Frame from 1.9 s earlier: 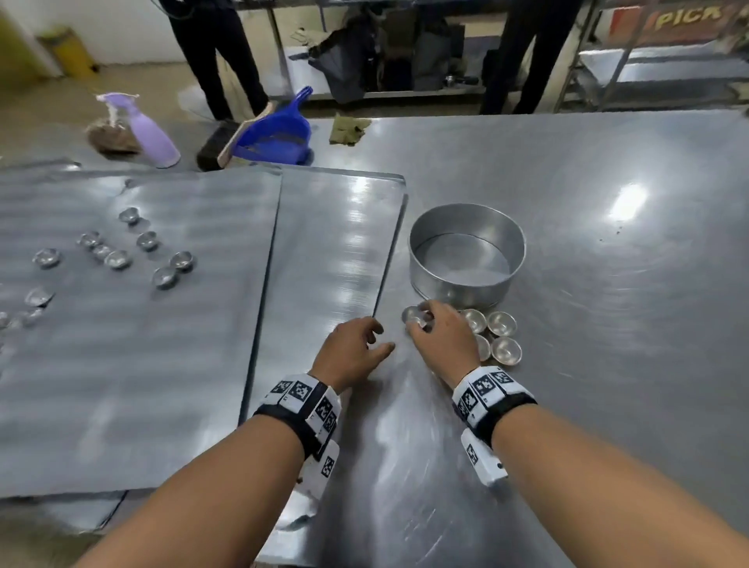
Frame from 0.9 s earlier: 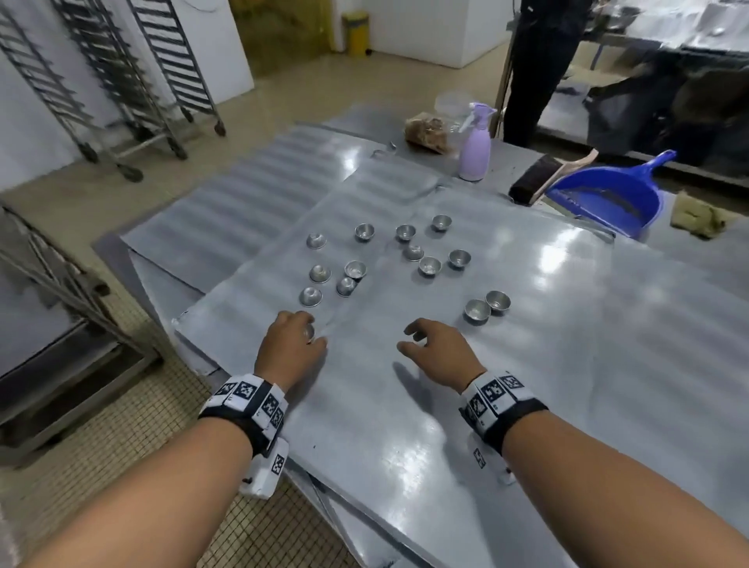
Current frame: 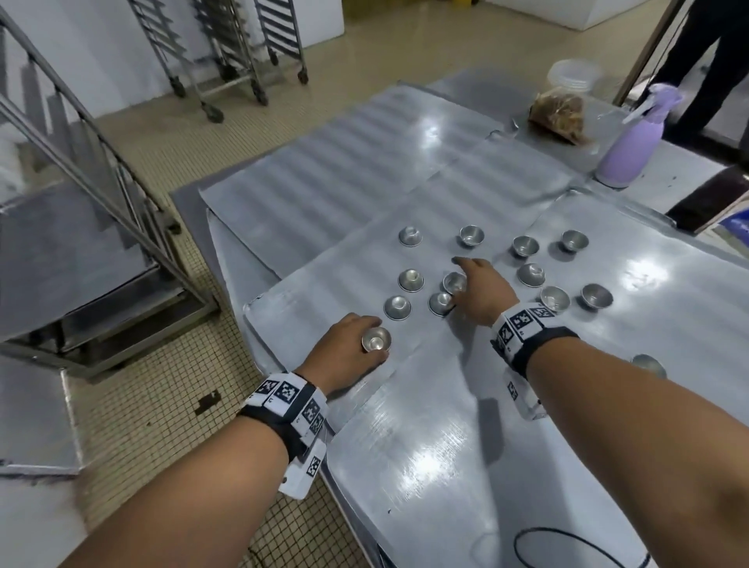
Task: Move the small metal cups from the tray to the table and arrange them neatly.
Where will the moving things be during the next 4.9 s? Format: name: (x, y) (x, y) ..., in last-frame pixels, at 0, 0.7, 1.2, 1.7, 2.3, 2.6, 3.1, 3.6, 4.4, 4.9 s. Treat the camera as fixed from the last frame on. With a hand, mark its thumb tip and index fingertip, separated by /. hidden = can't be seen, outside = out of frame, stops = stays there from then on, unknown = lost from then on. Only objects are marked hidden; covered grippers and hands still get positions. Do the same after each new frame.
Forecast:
small metal cup: (374, 340) (376, 337) (497, 395) outside outside outside outside outside outside outside
small metal cup: (454, 282) (451, 309) (567, 423) outside outside outside outside outside outside outside
left hand: (388, 351)/(379, 320) (390, 349)/(382, 324) (511, 419)/(503, 383) outside outside outside outside outside outside outside
right hand: (459, 294)/(456, 260) (442, 320)/(450, 294) (551, 439)/(564, 401) outside outside outside outside outside outside outside

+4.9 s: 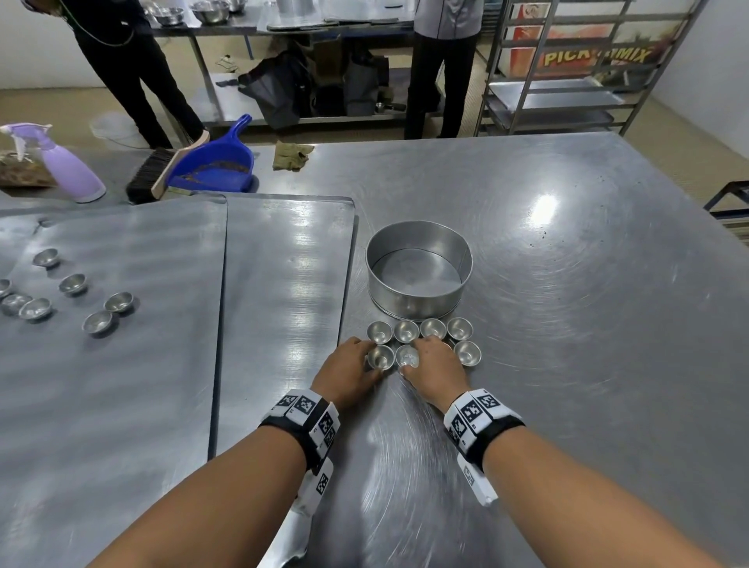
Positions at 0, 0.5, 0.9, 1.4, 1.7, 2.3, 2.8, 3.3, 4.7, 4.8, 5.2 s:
small metal cup: (98, 322) (98, 322) (98, 322) (98, 322) (99, 323) (90, 335) (123, 355) (291, 381) (450, 385) stops
small metal cup: (119, 303) (119, 303) (119, 303) (119, 303) (119, 303) (123, 310) (178, 343) (338, 385) (476, 382) stops
left hand: (390, 364)/(382, 355) (363, 368)/(352, 343) (230, 379)/(221, 363) (69, 363)/(66, 350) (82, 341)/(86, 322) (92, 339)/(90, 332) (125, 364)/(124, 341) (302, 392)/(300, 369) (465, 396)/(452, 388) stops
right hand: (405, 363)/(411, 346) (380, 350)/(390, 335) (248, 357)/(259, 339) (122, 328)/(140, 311) (119, 315)/(126, 295) (119, 323)/(118, 318) (156, 361)/(174, 331) (319, 400)/(335, 368) (470, 397)/(473, 375) stops

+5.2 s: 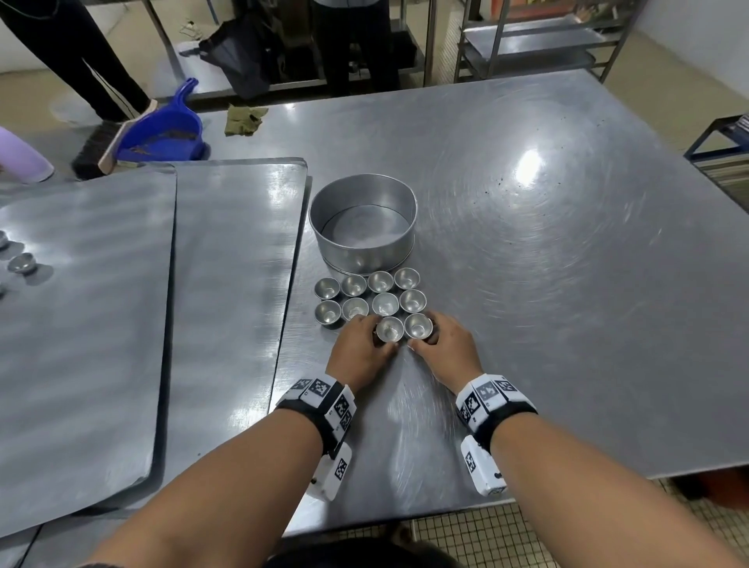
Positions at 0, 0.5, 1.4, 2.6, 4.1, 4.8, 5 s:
small metal cup: outside outside outside outside outside (230, 336) (286, 349)
small metal cup: outside outside outside outside outside (273, 331) (321, 346)
left hand: (400, 339)/(390, 331) (325, 321)/(315, 310) outside outside outside (236, 351)/(230, 332) (293, 362)/(286, 344)
right hand: (411, 342)/(417, 319) (350, 286)/(359, 283) outside outside (3, 337)/(20, 301) (270, 349)/(283, 314) (317, 366)/(325, 327)

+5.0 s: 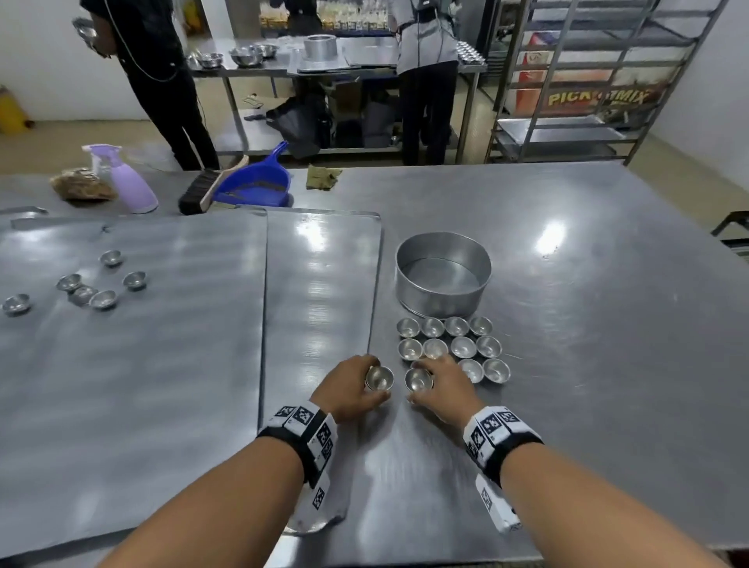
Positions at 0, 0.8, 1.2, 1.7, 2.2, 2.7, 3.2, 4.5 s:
small metal cup: (379, 378) (410, 381) (416, 378) stops
small metal cup: (418, 378) (439, 377) (441, 374) stops
small metal cup: (103, 300) (103, 300) (103, 300) (103, 300) (103, 300) (103, 300) (103, 300) (132, 318)
small metal cup: (135, 281) (135, 281) (135, 281) (135, 281) (135, 281) (135, 281) (135, 281) (172, 306)
left hand: (390, 391)/(379, 374) (413, 386)/(403, 373) (422, 381)/(413, 373) (427, 378)/(417, 372) (386, 366)/(373, 349) (175, 340)/(169, 333) (91, 327)/(84, 305) (138, 323)/(132, 313)
right hand: (408, 398)/(412, 363) (440, 387)/(438, 364) (441, 381)/(443, 358) (445, 380)/(446, 365) (411, 349)/(416, 337) (219, 321)/(231, 314) (137, 301)/(150, 287) (161, 313)/(171, 295)

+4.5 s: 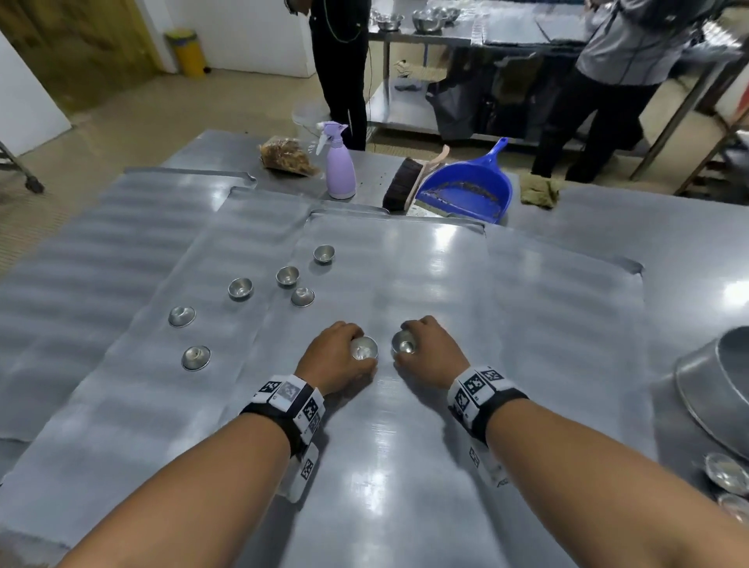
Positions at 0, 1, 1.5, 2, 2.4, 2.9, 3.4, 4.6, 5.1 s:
small metal cup: (363, 349) outside outside outside outside outside stops
small metal cup: (404, 343) outside outside outside outside outside stops
left hand: (374, 361)/(363, 342) outside outside outside outside outside outside (191, 443)/(178, 425) (193, 377)/(192, 358)
right hand: (396, 353)/(402, 329) outside outside outside outside outside outside (275, 408)/(289, 394) (297, 320)/(308, 302)

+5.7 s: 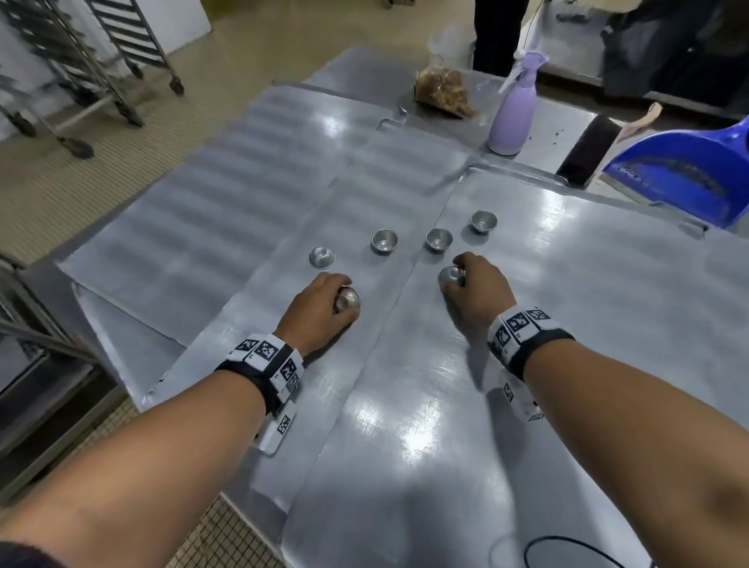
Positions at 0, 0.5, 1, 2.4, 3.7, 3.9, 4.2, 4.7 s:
small metal cup: (346, 300) (341, 323) (388, 344) outside outside outside outside outside
small metal cup: (452, 276) (455, 314) (479, 357) outside outside outside outside outside
left hand: (355, 311)/(349, 289) (357, 336)/(345, 305) (403, 359)/(393, 321) outside outside outside outside outside
right hand: (450, 280)/(456, 267) (441, 326)/(453, 291) (452, 371)/(472, 345) outside outside outside outside outside

